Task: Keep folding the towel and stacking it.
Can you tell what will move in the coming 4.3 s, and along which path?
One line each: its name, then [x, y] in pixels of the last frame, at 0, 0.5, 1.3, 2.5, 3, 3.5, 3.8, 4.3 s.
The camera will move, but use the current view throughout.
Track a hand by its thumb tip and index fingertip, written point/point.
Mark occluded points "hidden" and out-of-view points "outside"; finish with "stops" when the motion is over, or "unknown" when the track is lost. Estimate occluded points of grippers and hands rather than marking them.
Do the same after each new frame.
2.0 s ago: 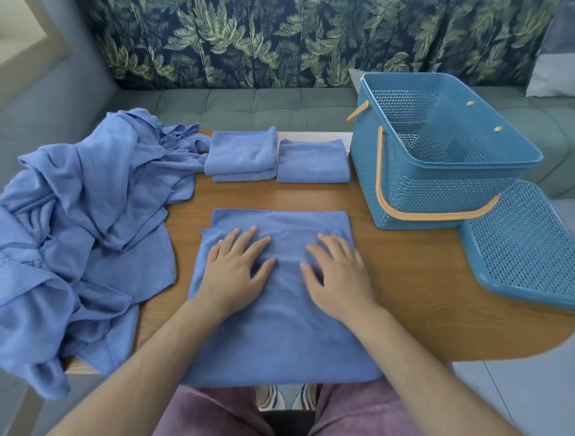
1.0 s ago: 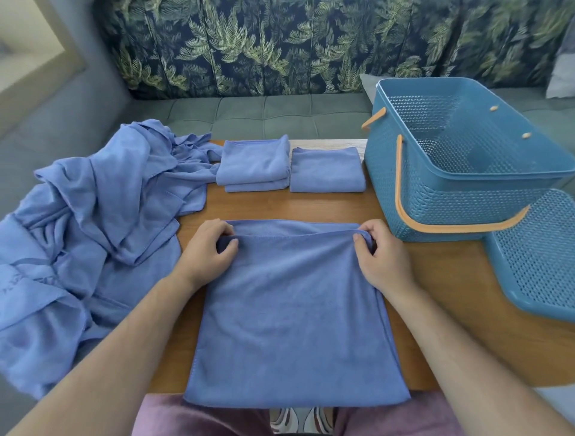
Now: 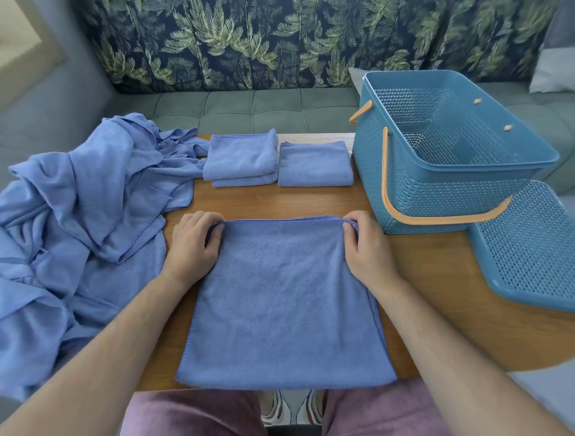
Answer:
blue towel: [286, 301] [284, 299] [265, 229] [281, 286] [279, 255] [277, 244] [278, 242] [273, 243]
left hand: [220, 227]/[222, 224] [203, 219]/[191, 221] [38, 108]/outside [183, 303]/[187, 305] [202, 223]/[205, 225] [227, 223]/[219, 207] [275, 239]/[275, 217] [234, 234]/[231, 214]
right hand: [348, 225]/[345, 224] [355, 216]/[358, 215] [476, 122]/[478, 85] [385, 306]/[381, 305] [352, 219]/[349, 221] [340, 220]/[338, 206] [282, 231]/[283, 214] [312, 237]/[318, 218]

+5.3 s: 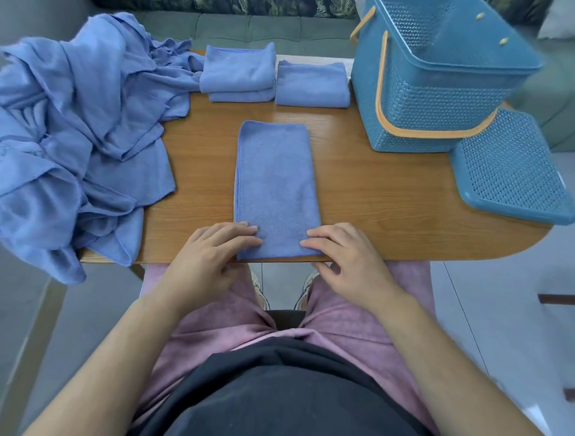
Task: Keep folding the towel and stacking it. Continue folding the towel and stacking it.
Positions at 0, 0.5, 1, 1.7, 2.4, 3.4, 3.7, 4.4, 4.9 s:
blue towel: [276, 189] [277, 200] [274, 173] [275, 171] [304, 88] [315, 70] stops
blue towel: hidden hidden hidden hidden hidden hidden hidden [95, 57] [94, 37]
left hand: [239, 269]/[257, 243] [240, 249]/[243, 233] [239, 145]/[250, 143] [269, 173]/[261, 150] [288, 99]/[285, 74] [295, 69]/[292, 79] [208, 77]/[211, 92] [84, 82]/[77, 73] [112, 80]/[113, 83]
right hand: [314, 264]/[305, 241] [322, 242]/[321, 226] [305, 158]/[294, 145] [285, 175]/[298, 153] [329, 104]/[331, 73] [303, 74]/[304, 82] [222, 79]/[225, 90] [108, 87]/[111, 78] [112, 37]/[120, 65]

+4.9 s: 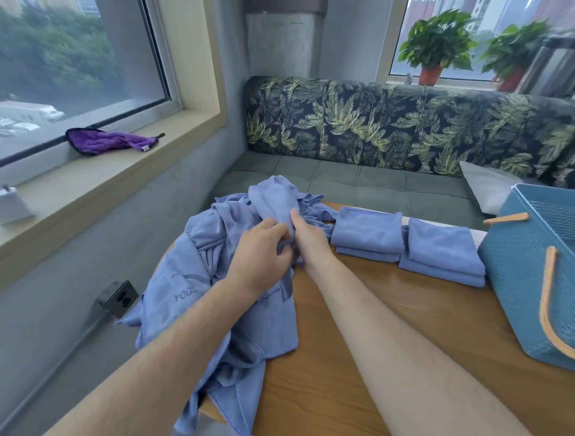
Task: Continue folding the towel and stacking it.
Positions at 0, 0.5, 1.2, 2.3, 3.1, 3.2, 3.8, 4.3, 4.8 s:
blue towel: [279, 214] [357, 308] [365, 357] [409, 367] [431, 372] [431, 359] [460, 273] [563, 314] [449, 329]
left hand: [284, 249]/[282, 249] [333, 281]/[326, 298] [341, 353]/[343, 352] [383, 313]/[383, 311] [390, 273]/[393, 277] [362, 253]/[365, 255] [347, 145]/[368, 140] [434, 117]/[423, 88] [373, 174]/[377, 172]
right hand: [288, 211]/[286, 231] [373, 336]/[397, 340] [349, 347]/[354, 336] [386, 316]/[399, 321] [463, 284]/[495, 312] [503, 276]/[532, 305] outside outside outside

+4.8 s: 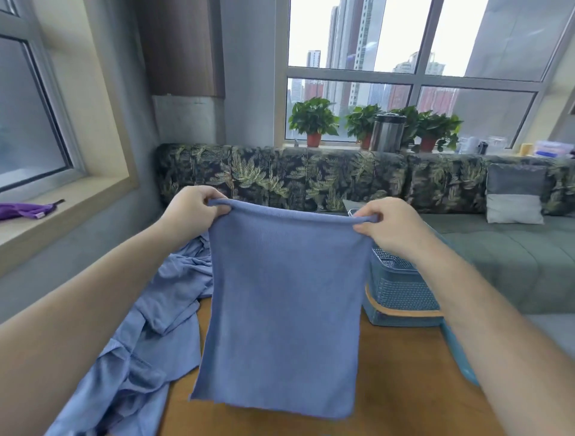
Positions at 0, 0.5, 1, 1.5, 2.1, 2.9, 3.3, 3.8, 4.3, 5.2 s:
blue towel: [286, 301] [288, 240] [292, 309] [290, 325] [290, 376] [291, 412] [291, 414] [291, 420] [292, 419] [293, 394]
left hand: [227, 209]/[229, 207] [220, 230]/[220, 228] [233, 334]/[233, 340] [260, 365]/[262, 339] [266, 372]/[263, 366] [249, 342]/[247, 336] [238, 340]/[238, 338] [241, 335]/[240, 332] [236, 332]/[235, 334] [231, 296]/[233, 292]
right hand: [357, 226]/[353, 223] [357, 235]/[357, 236] [356, 346]/[354, 350] [332, 369]/[330, 345] [324, 395]/[324, 371] [338, 340]/[337, 337] [345, 340]/[343, 337] [345, 342]/[344, 340] [350, 338]/[347, 337] [362, 305]/[357, 300]

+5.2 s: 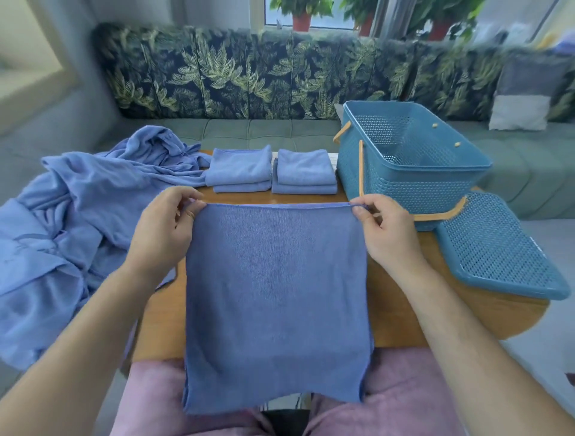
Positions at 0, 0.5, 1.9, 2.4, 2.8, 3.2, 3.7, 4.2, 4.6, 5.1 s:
blue towel: [279, 301] [274, 147] [269, 249] [269, 248] [268, 251] [266, 242] [284, 266] [289, 288] [284, 294] [277, 271]
left hand: [199, 203]/[201, 198] [159, 40]/[156, 56] [210, 209]/[205, 216] [273, 239]/[277, 226] [227, 235]/[226, 217] [225, 241]/[221, 225] [255, 322]/[259, 313] [241, 355]/[254, 344] [238, 291]/[246, 297] [255, 257]/[251, 248]
right hand: [358, 209]/[352, 204] [390, 64]/[381, 66] [328, 215]/[326, 217] [276, 237]/[274, 224] [308, 237]/[315, 220] [254, 274]/[259, 268] [319, 328]/[318, 312] [333, 351]/[325, 339] [342, 290]/[326, 298] [297, 260]/[299, 242]

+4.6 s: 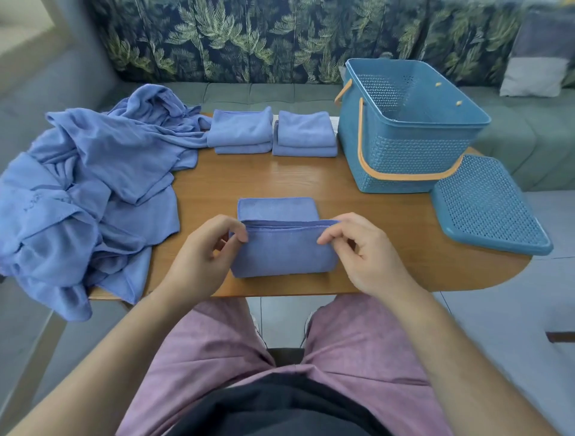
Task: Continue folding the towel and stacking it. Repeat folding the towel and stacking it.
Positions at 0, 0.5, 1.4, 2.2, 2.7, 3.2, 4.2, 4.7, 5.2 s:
blue towel: [282, 241] [276, 227] [274, 230] [237, 106] [243, 119] stops
blue towel: hidden hidden hidden hidden hidden hidden [143, 104] [263, 167] [266, 213]
left hand: [239, 238]/[247, 241] [255, 213]/[252, 205] [250, 234]/[249, 217] [216, 104]/[217, 97] [238, 123]/[237, 119] [185, 102]/[192, 114] [146, 91]/[143, 86] [267, 163]/[264, 148] [260, 215]/[248, 197]
right hand: [336, 239]/[320, 244] [295, 216]/[298, 201] [301, 232]/[302, 212] [259, 105]/[263, 97] [247, 124]/[252, 117] [195, 110]/[195, 113] [163, 109]/[158, 109] [313, 151]/[314, 152] [282, 195]/[276, 184]

